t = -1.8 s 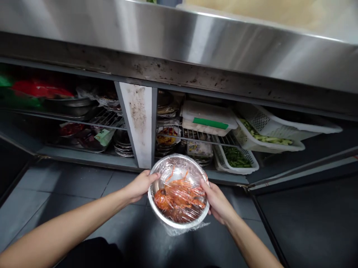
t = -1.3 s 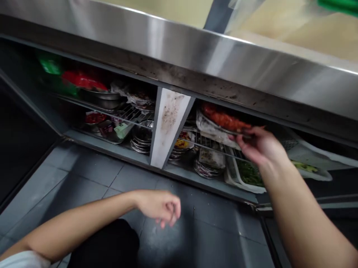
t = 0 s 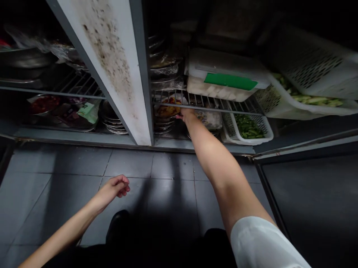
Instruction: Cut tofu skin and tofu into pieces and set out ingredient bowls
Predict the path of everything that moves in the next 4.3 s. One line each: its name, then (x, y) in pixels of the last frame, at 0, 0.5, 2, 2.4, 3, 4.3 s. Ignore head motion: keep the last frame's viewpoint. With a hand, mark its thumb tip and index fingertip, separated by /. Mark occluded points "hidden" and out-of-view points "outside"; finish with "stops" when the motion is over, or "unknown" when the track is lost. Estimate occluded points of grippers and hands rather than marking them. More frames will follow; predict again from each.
steel bowl of yellow and red pieces: (169, 108) (181, 167) hidden hidden hidden hidden
film-covered steel bowl of white slices: hidden (165, 116) (155, 197) (154, 201) (157, 196) (171, 206)
film-covered steel bowl of raw meat: hidden hidden (164, 119) (169, 111) (222, 155) hidden
left hand: (130, 184)/(127, 185) (160, 164)/(165, 161) (142, 193)/(147, 188) (141, 196)/(145, 189) (145, 192)/(149, 187) (151, 205)/(157, 189)
right hand: (177, 106)/(178, 105) (201, 163)/(203, 162) (167, 124)/(170, 128) (179, 120)/(180, 119) (244, 169)/(244, 172) (189, 209)/(183, 205)

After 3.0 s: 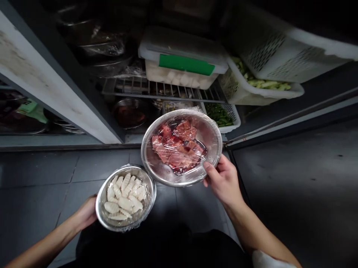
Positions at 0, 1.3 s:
film-covered steel bowl of white slices: (126, 197) (138, 206)
left hand: (113, 195)/(120, 188) (118, 208)/(127, 190)
right hand: (202, 160)/(204, 162) (162, 203)/(157, 200)

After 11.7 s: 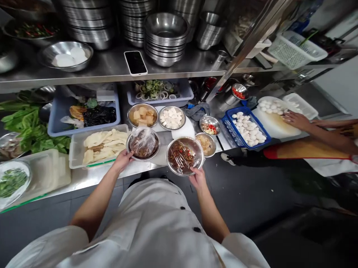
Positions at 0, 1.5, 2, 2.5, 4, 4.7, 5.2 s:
steel bowl of dark red chili mixture: (185, 156) (150, 151) hidden hidden (177, 139) (184, 161) (191, 165)
sheet of clear cling film: (185, 155) (151, 149) hidden hidden (172, 138) (178, 151) (181, 146)
left hand: (136, 150)/(133, 152) (139, 160)/(137, 154) unknown
right hand: (190, 167)/(192, 158) (157, 154)/(158, 150) unknown

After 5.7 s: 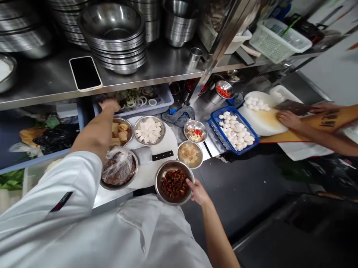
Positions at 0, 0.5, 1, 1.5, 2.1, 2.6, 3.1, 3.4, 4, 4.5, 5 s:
steel bowl of dark red chili mixture: (175, 182) (165, 160) (151, 169) stops
clear plastic bag: (118, 165) (120, 163) (118, 163) (106, 163) (105, 171) (79, 164) (49, 129) (45, 109) (135, 184) (123, 184) (105, 175)
left hand: (120, 95)/(120, 95) (110, 153)/(108, 150) (111, 164)/(111, 167) (107, 170)/(103, 171) (104, 165)/(106, 164) (64, 164)/(66, 153) (33, 157)/(17, 145) unknown
right hand: (186, 179)/(185, 180) (174, 157)/(178, 161) (171, 154)/(175, 156) (107, 164)/(107, 152) (93, 151)/(95, 149) (81, 152)/(94, 144) (127, 94)/(106, 101) (148, 154)/(123, 151) (147, 182)/(149, 173) (131, 171)/(137, 171) (117, 153)/(132, 161)

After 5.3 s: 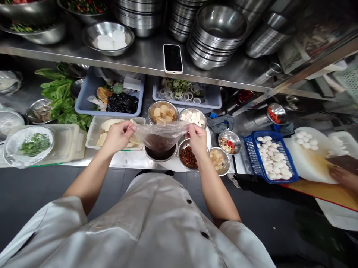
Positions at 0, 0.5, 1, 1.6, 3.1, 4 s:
steel bowl for brown diced meat: (161, 147) (161, 147) (158, 146) (173, 135) (151, 144) (162, 135)
clear plastic bag: (161, 136) (156, 141) (159, 140) (192, 95) (215, 105) hidden
left hand: (136, 127)/(133, 131) (142, 145)/(139, 144) (152, 156)/(148, 142) (166, 147)/(159, 124) (142, 154)/(139, 134) (152, 153)/(143, 139)
right hand: (189, 124)/(183, 130) (163, 141)/(163, 144) (168, 138)/(172, 146) (206, 74)/(206, 94) (243, 112)/(242, 111) unknown

